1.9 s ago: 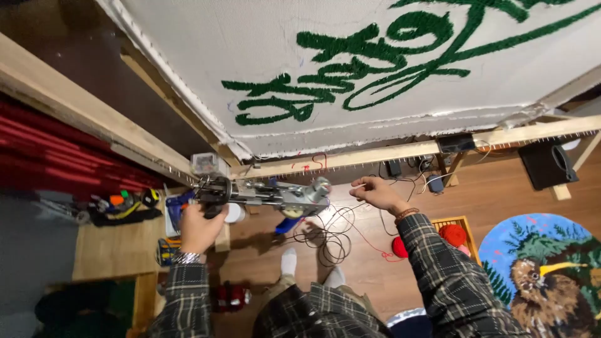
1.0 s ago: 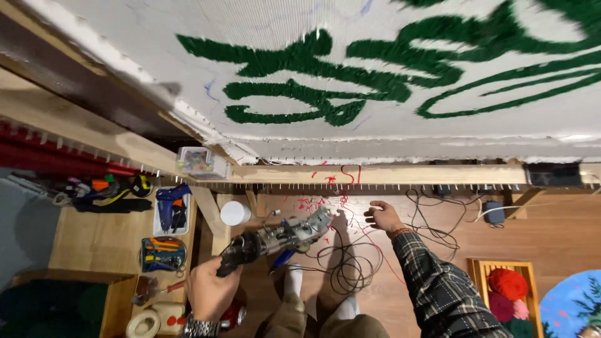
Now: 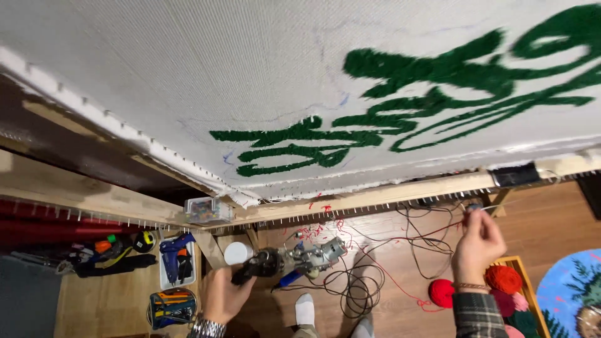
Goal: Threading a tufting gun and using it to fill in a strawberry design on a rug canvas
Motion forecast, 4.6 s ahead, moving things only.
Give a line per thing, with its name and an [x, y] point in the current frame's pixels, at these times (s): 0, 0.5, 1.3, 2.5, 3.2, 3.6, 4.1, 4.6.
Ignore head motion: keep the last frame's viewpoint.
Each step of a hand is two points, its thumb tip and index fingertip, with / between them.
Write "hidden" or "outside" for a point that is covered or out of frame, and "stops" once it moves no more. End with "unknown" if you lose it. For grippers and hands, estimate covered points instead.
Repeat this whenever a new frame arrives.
metal tufting gun: [296, 260] [327, 277] outside outside outside outside outside outside
red yarn strand: [455, 223] [484, 207] [480, 253] outside [583, 289] [562, 316] [568, 328] [561, 321]
left hand: [255, 273]/[249, 275] [264, 270]/[251, 283] [476, 323]/outside outside outside outside outside outside
right hand: [473, 213]/[475, 209] [551, 206]/[537, 203] outside outside outside outside outside outside

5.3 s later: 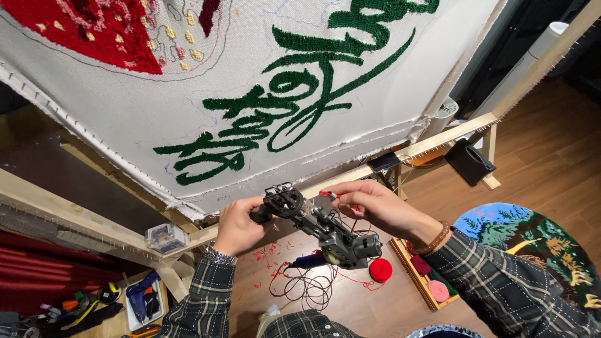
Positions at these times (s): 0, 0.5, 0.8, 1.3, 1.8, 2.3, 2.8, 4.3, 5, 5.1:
metal tufting gun: [321, 228] [323, 227] [319, 233] [319, 235] [323, 239] [356, 270] [360, 295] [312, 251] stops
red yarn strand: [328, 194] [330, 193] [385, 161] [348, 190] [324, 193] [291, 165] [304, 184] [284, 228] stops
left hand: [271, 220]/[273, 210] [265, 226]/[279, 210] [267, 224]/[276, 211] [265, 231]/[276, 215] [268, 233]/[277, 217] [310, 249]/[320, 220] [335, 258]/[333, 220] [269, 247]/[263, 234] stops
right hand: [343, 200]/[324, 191] [331, 195]/[326, 186] [437, 94]/[442, 85] [349, 192]/[345, 178] [325, 199]/[319, 181] [254, 148]/[254, 135] [257, 146]/[257, 138] [312, 236]/[305, 228] stops

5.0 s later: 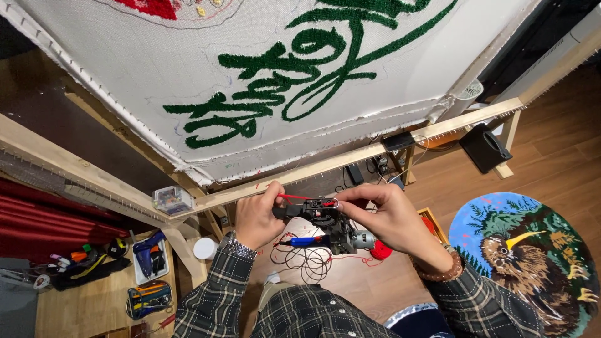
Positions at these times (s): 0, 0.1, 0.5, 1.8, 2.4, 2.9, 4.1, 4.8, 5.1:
metal tufting gun: [329, 223] [328, 224] [326, 222] [319, 228] [319, 228] [319, 228] [277, 241] [217, 250] [228, 257]
red yarn strand: [304, 198] [304, 198] [303, 198] [302, 206] [302, 205] [302, 205] [295, 207] [249, 195] [259, 199]
left hand: [285, 214]/[279, 203] [285, 212]/[279, 204] [285, 216]/[277, 204] [300, 212]/[281, 205] [300, 212]/[281, 207] [293, 212]/[280, 208] [231, 247]/[220, 235] [190, 246]/[176, 240] [205, 253]/[203, 243]
right hand: [338, 208]/[330, 199] [338, 208]/[329, 199] [335, 213]/[330, 199] [338, 223]/[338, 215] [335, 224]/[334, 213] [333, 222]/[330, 212] [335, 160]/[332, 149] [305, 133]/[302, 128] [305, 138]/[300, 135]

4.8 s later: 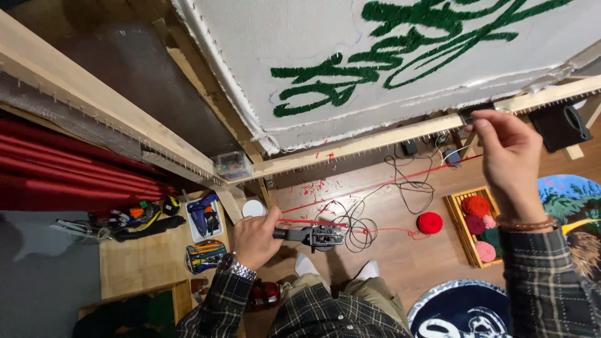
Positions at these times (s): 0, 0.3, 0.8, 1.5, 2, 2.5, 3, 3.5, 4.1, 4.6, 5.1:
metal tufting gun: [319, 237] [322, 240] [338, 224] [336, 210] [330, 216] [331, 220] [336, 223] stops
red yarn strand: [376, 186] [371, 185] [382, 190] [363, 196] [356, 199] [361, 204] [361, 199] [362, 197] [362, 201] [350, 204] [342, 206]
thin wire yarn threader with tassel: hidden hidden hidden [331, 165] [331, 165] [331, 165] [331, 165] [327, 156] [331, 184] [322, 201] [322, 202]
left hand: [290, 230]/[276, 222] [297, 234]/[296, 224] [317, 227]/[314, 217] [322, 214]/[318, 209] [318, 220]/[313, 215] [319, 223]/[314, 217] [327, 221]/[315, 210] [340, 162]/[329, 155] [336, 195]/[338, 191] [324, 215]/[326, 211] [325, 214]/[325, 207]
right hand: [476, 120]/[471, 112] [450, 120]/[441, 115] [429, 154]/[426, 148] [389, 176]/[387, 172] [375, 178]/[373, 174] [377, 185]/[376, 180] [369, 178]/[371, 178] [368, 181]/[369, 174] [370, 187]/[370, 182] [350, 204]/[348, 200] [343, 207]/[343, 205]

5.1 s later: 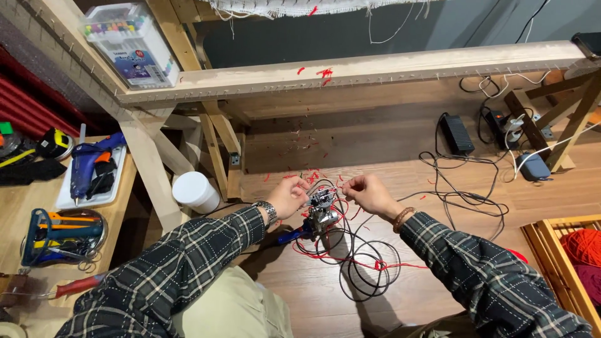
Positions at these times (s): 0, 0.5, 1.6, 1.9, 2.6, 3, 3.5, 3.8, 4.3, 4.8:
red yarn strand: [342, 190] [336, 190] [337, 191] [338, 191] [355, 187] [355, 189] [348, 188] [349, 188] [351, 188] [341, 191]
thin wire yarn threader with tassel: [309, 192] [309, 190] [319, 190] [323, 190] [343, 184] [348, 187] [344, 186] [345, 186] [339, 187] [333, 189]
left hand: [305, 198]/[308, 187] [306, 196]/[307, 184] [316, 197]/[313, 182] [321, 195]/[318, 185] [340, 190]/[341, 181] [344, 191]/[347, 192] [343, 187]/[345, 186] [343, 187]/[346, 188] [350, 190]/[350, 190] [331, 189]/[332, 190]
right hand: [344, 190]/[343, 190] [340, 190]/[337, 188] [337, 193]/[334, 189] [336, 193]/[333, 189] [358, 190]/[356, 188] [359, 194]/[354, 189] [355, 193]/[349, 182] [356, 192]/[349, 182] [355, 193]/[350, 184] [345, 195]/[341, 192]

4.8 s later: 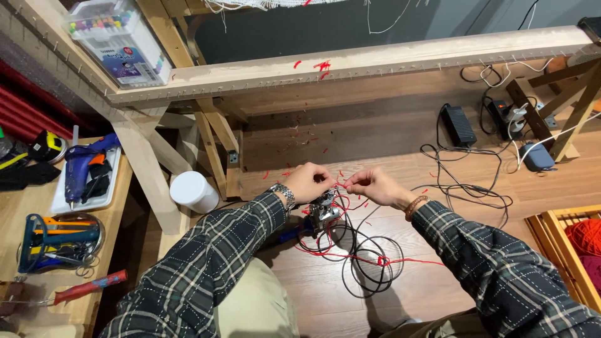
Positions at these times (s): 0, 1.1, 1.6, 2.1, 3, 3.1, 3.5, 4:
red yarn strand: [343, 186] [345, 183] [341, 181] [333, 183] [327, 186] [326, 187] [323, 188] [310, 189]
thin wire yarn threader with tassel: [334, 183] [319, 188] [317, 188] [308, 191] [263, 201] [255, 202] [255, 194] [300, 162]
left hand: [333, 184]/[334, 185] [318, 191]/[319, 187] [317, 193]/[317, 189] [309, 196]/[309, 192] [255, 201]/[254, 203] [243, 197]/[245, 198] [256, 175]/[254, 176] [292, 166]/[292, 164]
right hand: [347, 190]/[343, 186] [351, 188]/[351, 194] [350, 187]/[347, 190] [343, 186]/[337, 186] [342, 187]/[340, 185] [341, 185]/[339, 183] [338, 189]/[334, 181] [316, 155]/[313, 147]

